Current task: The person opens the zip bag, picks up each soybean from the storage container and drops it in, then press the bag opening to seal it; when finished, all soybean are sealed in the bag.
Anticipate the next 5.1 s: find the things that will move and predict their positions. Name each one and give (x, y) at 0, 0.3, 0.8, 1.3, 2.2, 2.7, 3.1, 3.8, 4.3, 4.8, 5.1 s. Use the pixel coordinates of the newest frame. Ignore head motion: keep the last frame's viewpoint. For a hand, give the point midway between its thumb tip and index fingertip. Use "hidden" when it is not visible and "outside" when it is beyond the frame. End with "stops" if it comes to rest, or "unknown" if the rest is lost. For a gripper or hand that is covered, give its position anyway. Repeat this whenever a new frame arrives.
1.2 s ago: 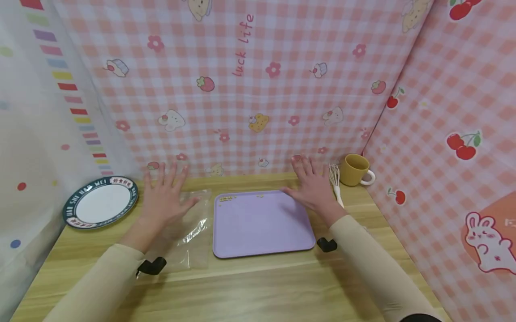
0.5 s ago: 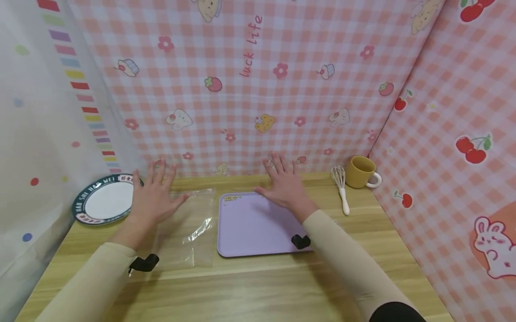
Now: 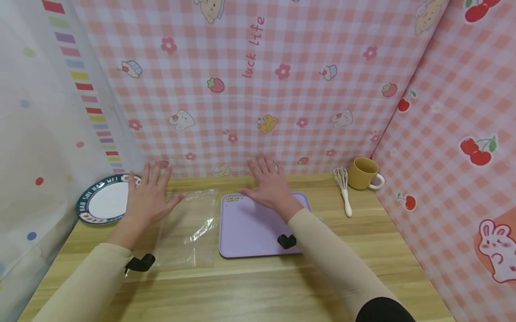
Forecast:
clear plastic zip bag: (188, 230) (188, 230) (188, 230) (188, 230) (190, 227) (190, 227) (187, 229) (194, 234) (208, 246) (220, 251) (222, 251)
left hand: (180, 179) (181, 180) (186, 183) (189, 183) (198, 193) (197, 193) (193, 190) (198, 194) (210, 196) (223, 199) (226, 199)
right hand: (244, 174) (232, 175) (218, 181) (211, 185) (208, 192) (208, 190) (206, 188) (213, 188) (225, 190) (236, 195) (238, 192)

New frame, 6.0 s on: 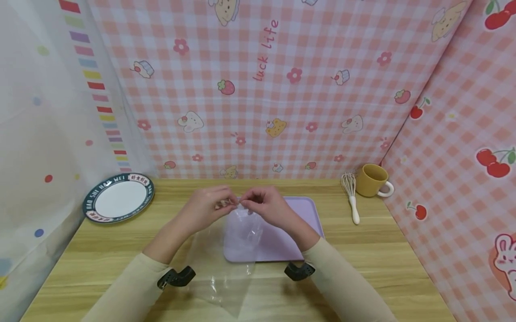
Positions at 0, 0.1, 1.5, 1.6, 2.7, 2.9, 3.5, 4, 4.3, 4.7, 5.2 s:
clear plastic zip bag: (226, 255) (226, 255) (216, 243) (212, 239) (193, 212) (192, 212) (192, 211) (193, 207) (194, 204) (191, 211) (192, 210)
left hand: (236, 204) (237, 205) (232, 205) (231, 205) (224, 199) (225, 200) (223, 200) (220, 200) (217, 201) (219, 203) (213, 201)
right hand: (241, 202) (240, 202) (236, 203) (235, 204) (225, 206) (226, 206) (228, 205) (230, 202) (229, 201) (227, 203) (231, 205)

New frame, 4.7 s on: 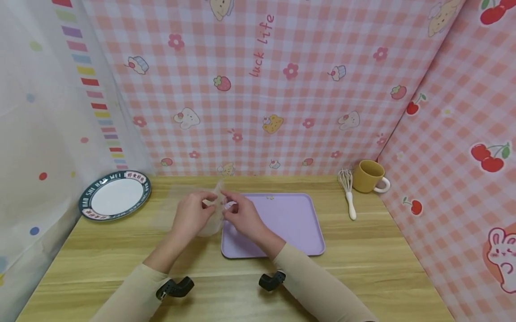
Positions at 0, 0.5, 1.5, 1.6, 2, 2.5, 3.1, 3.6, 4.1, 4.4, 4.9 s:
clear plastic zip bag: (188, 208) (189, 208) (182, 209) (182, 209) (181, 210) stops
left hand: (216, 200) (210, 199) (203, 199) stops
right hand: (224, 200) (228, 202) (217, 203) (216, 203) (217, 203) (212, 204) (243, 197) (271, 196) stops

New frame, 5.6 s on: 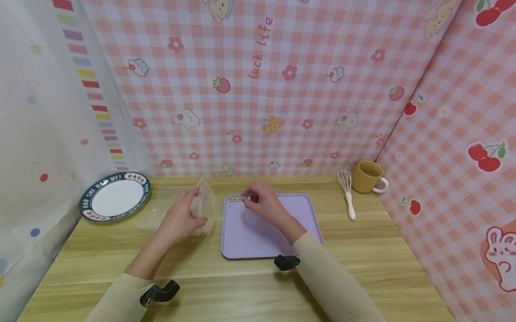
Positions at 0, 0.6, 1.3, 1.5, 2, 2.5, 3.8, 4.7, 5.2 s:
small yellow soybean: (242, 198) (210, 199) hidden hidden hidden hidden hidden hidden hidden
small yellow soybean: (272, 199) (272, 199) (272, 199) (272, 199) hidden hidden (271, 198) (214, 199) (211, 197)
right hand: (242, 197) (210, 199) (212, 196) (217, 197) (249, 197) (267, 198) (268, 197) (216, 199) (213, 197)

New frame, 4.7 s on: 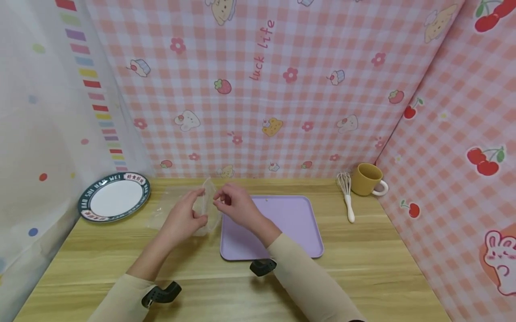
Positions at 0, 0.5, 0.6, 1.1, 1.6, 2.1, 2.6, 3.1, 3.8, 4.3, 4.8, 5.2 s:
small yellow soybean: (267, 200) (267, 200) (267, 200) hidden hidden hidden hidden (267, 202) (235, 200) (220, 202) hidden hidden
right hand: (216, 200) (213, 198) (216, 198) (244, 194) (263, 195) (265, 197) (264, 200) (264, 201) (235, 199) (221, 201) (219, 198) (231, 195)

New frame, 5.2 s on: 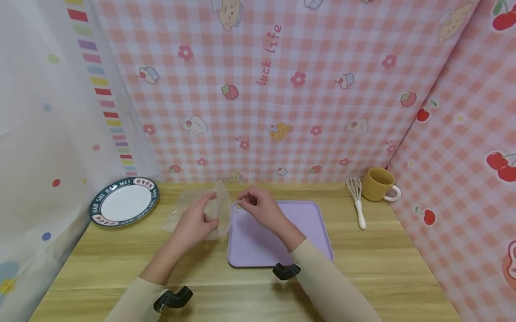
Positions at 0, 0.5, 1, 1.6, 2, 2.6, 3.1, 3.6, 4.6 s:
small yellow soybean: (237, 212) (237, 212) (237, 212) (237, 213) (237, 213) (236, 203) (226, 201) (221, 200) hidden
right hand: (238, 200) (237, 209) (236, 210) (236, 210) (237, 211) (236, 202) (227, 201) (223, 199) (227, 196)

